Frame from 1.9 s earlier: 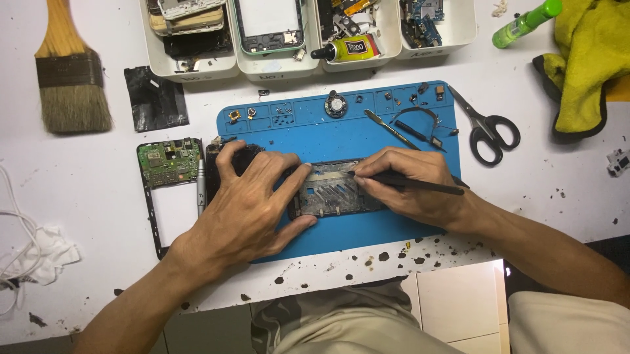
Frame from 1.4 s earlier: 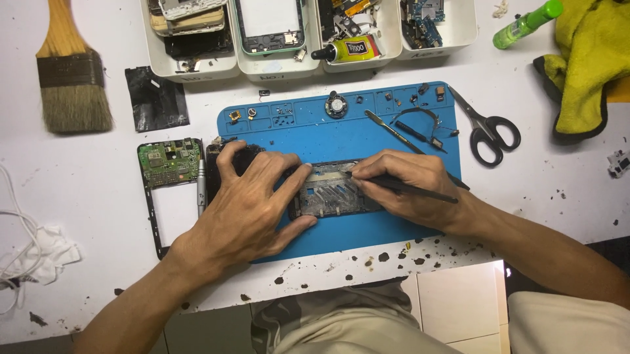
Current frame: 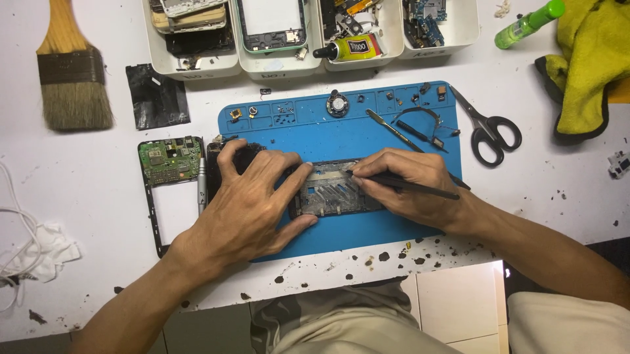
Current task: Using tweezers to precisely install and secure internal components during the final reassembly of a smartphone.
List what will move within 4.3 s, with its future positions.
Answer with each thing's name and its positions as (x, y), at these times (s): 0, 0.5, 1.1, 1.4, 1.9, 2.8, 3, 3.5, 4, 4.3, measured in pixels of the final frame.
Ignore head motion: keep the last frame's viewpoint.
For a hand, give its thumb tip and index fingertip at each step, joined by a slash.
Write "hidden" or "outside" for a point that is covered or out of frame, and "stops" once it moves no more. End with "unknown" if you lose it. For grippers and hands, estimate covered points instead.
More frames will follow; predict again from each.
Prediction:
black tweezers: (405, 185) (447, 146) (421, 177) (414, 177) (407, 178) (408, 177) (409, 179) (407, 180) (406, 177) (408, 175)
left hand: (314, 220)/(307, 167) (316, 226)/(306, 167) (306, 202)/(297, 177) (312, 234)/(319, 187) (311, 222)/(318, 186) stops
right hand: (355, 185)/(358, 175) (395, 154)/(401, 136) (374, 182)/(375, 168) (367, 183)/(368, 169) (362, 184)/(364, 169) stops

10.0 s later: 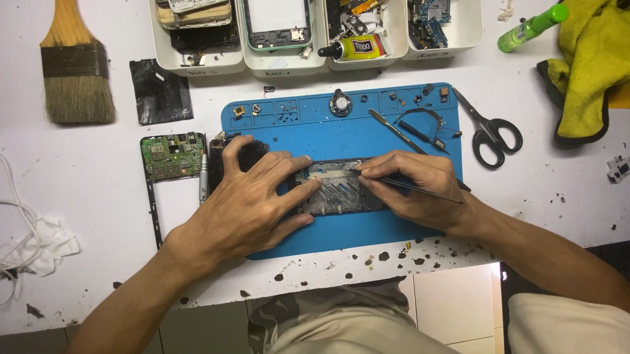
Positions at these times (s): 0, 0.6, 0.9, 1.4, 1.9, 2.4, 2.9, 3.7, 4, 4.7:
black tweezers: (408, 186) (405, 186) (416, 176) (412, 177) stops

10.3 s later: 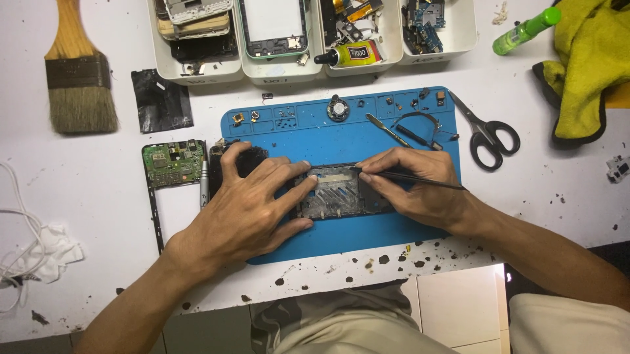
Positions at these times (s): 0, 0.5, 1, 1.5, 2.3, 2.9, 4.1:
black tweezers: (406, 179) (405, 180) (405, 179) (439, 163) (448, 182) (444, 192) (390, 208)
phone midframe with metal plate: (343, 191) (343, 191) (343, 191) (347, 194) (347, 199) (352, 217) (347, 196)
left hand: (311, 226)/(313, 180) (311, 225)/(313, 181) (310, 226)/(314, 181) (311, 230)/(315, 181) (307, 232)/(322, 181) (353, 249)/(311, 220) (319, 232)/(323, 208)
right hand: (362, 181)/(368, 172) (362, 182)/(368, 172) (362, 181)/(368, 173) (387, 171)/(393, 162) (399, 179)/(391, 160) (473, 201)/(372, 159) (350, 212)/(349, 197)

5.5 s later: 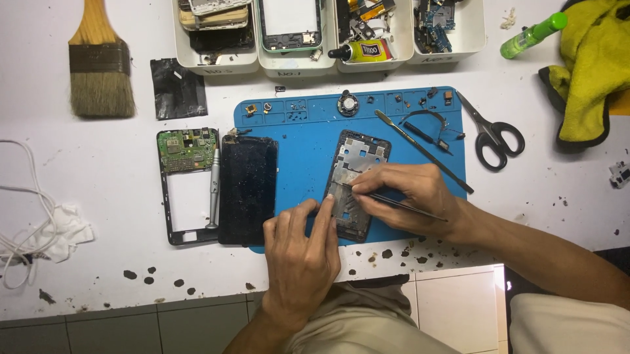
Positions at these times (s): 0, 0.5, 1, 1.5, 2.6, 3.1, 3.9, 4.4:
black tweezers: (394, 203) (398, 203) (401, 202) (394, 203) (411, 183) (421, 209) (558, 128) (599, 95)
left hand: (331, 218)/(329, 197) (331, 219)/(329, 197) (331, 219)/(329, 197) (331, 218)/(329, 197) (331, 219)/(329, 200) (362, 231)/(357, 216) (385, 168)/(365, 151) (450, 113)/(455, 95)
right hand: (355, 201)/(356, 191) (357, 200)/(360, 191) (357, 198)/(362, 189) (353, 199)/(357, 189) (366, 188)/(369, 179) (376, 227)/(379, 218) (521, 121)/(521, 119) (583, 79)/(573, 76)

